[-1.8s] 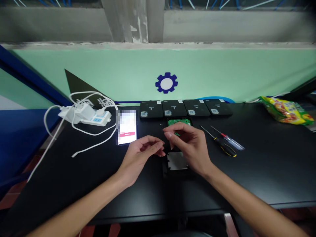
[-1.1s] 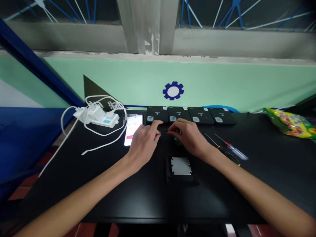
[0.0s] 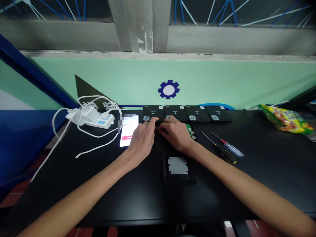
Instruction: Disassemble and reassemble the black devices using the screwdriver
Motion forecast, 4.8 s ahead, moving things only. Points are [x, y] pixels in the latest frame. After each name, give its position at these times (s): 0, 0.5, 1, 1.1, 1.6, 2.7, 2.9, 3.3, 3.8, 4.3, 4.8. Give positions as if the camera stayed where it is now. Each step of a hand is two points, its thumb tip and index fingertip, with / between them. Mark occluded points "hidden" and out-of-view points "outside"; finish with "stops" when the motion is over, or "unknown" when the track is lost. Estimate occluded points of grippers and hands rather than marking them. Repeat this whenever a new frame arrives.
left hand: [150, 132]/[160, 120] [151, 133]/[160, 122] [162, 129]/[165, 123] [164, 126]/[165, 123] [163, 125]/[164, 124] [157, 125]/[157, 120] [154, 127]/[155, 122] [154, 128]/[155, 122] [158, 130]/[160, 129] [177, 175]/[179, 157] [173, 171]/[176, 158]
right hand: [160, 130]/[160, 132] [165, 118]/[163, 121] [165, 117]/[165, 112] [164, 116]/[166, 111] [162, 118]/[165, 113] [163, 125]/[163, 127] [163, 130]/[163, 132] [162, 130]/[162, 132] [165, 130]/[164, 130] [182, 157]/[180, 151] [183, 171]/[179, 157]

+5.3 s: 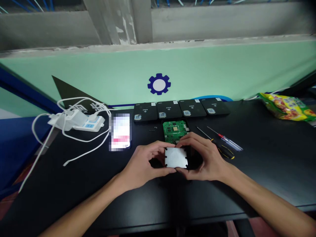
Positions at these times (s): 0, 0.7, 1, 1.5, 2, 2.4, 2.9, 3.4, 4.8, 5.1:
silver notched metal plate: [176, 158] [172, 149] stops
left hand: [177, 172]/[175, 149] [173, 163]/[169, 141] [173, 162]/[168, 141] [172, 162]/[169, 140] [172, 162]/[171, 141] stops
right hand: [178, 168]/[177, 150] [176, 162]/[173, 141] stops

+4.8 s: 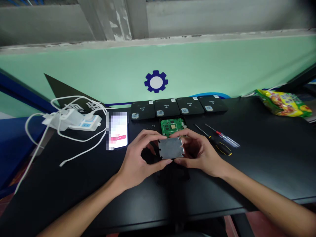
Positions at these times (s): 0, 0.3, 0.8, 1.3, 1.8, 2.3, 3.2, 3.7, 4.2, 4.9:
silver notched metal plate: [171, 148] [171, 148] [171, 148] [171, 148] [171, 148] [172, 149] [173, 147] [171, 152] [174, 163] [177, 152]
left hand: [170, 160]/[168, 140] [169, 160]/[168, 140] [169, 159]/[168, 140] [169, 160]/[168, 140] [170, 160]/[168, 141] [170, 160]/[168, 141] [170, 160]/[166, 138] [173, 167]/[168, 142] [180, 179]/[176, 148] [176, 171]/[169, 140]
right hand: [175, 163]/[171, 139] [174, 163]/[171, 139] [174, 163]/[171, 139] [174, 164]/[171, 140] [174, 164]/[171, 140] [175, 165]/[172, 140] [177, 162]/[173, 137] [174, 168]/[171, 142] [173, 181]/[168, 153] [185, 165]/[169, 143]

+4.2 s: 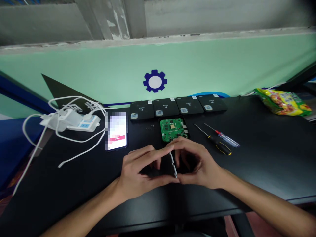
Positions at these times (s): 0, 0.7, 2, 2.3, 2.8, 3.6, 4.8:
silver notched metal plate: [173, 164] [177, 152] [181, 150] [175, 153] [169, 162] stops
left hand: [179, 180]/[175, 149] [175, 172]/[168, 141] [173, 175]/[165, 133] [171, 176]/[166, 142] [167, 178]/[167, 149] [168, 178]/[167, 153] [167, 172]/[168, 156]
right hand: [172, 181]/[167, 154] [184, 166]/[168, 143] [188, 154]/[170, 143] [177, 165]/[168, 148] [173, 172]/[163, 154] [175, 172]/[164, 155] [179, 156]/[173, 151]

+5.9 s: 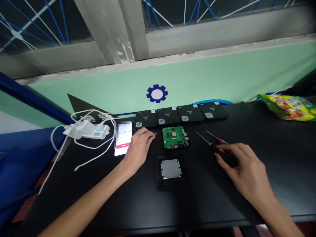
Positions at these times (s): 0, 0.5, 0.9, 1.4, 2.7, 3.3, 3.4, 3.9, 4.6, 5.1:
black and yellow screwdriver: [219, 151] [219, 151] [220, 151] [232, 143] [192, 145] [189, 146] [188, 146] stops
tiny screw: hidden hidden [153, 135] [156, 137] [158, 148] [159, 148] [159, 149] [158, 148] [170, 162] [169, 162]
left hand: [155, 136]/[158, 137] [152, 135]/[154, 135] [154, 135]/[154, 135] [155, 139]/[156, 137] [158, 145]/[159, 142] [158, 146]/[159, 143] [158, 145]/[159, 142] [156, 143]/[157, 141] [159, 146]/[161, 145] [160, 147]/[161, 147]
right hand: [219, 154]/[218, 148] [219, 154]/[218, 148] [219, 154]/[218, 149] [232, 144]/[230, 133] [195, 151]/[194, 145] [193, 152]/[191, 145] [192, 153]/[190, 145] [189, 154]/[189, 146] [187, 147]/[182, 126] [183, 150]/[177, 134]

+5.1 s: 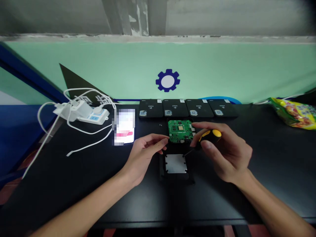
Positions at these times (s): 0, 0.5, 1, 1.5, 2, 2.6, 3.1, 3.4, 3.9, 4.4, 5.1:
black and yellow screwdriver: [205, 142] [207, 143] [206, 144] [208, 148] [215, 148] [209, 153] [213, 148] [207, 151] [214, 153] [208, 153] [210, 154]
right hand: [200, 145]/[197, 125] [202, 145]/[202, 149] [225, 133]/[200, 148] [219, 151]/[206, 145] [235, 136]/[206, 155] [224, 159]/[211, 152] [230, 145]/[208, 158] [224, 152]/[209, 153] [221, 165]/[216, 149] [221, 161]/[209, 152] [220, 157]/[209, 156]

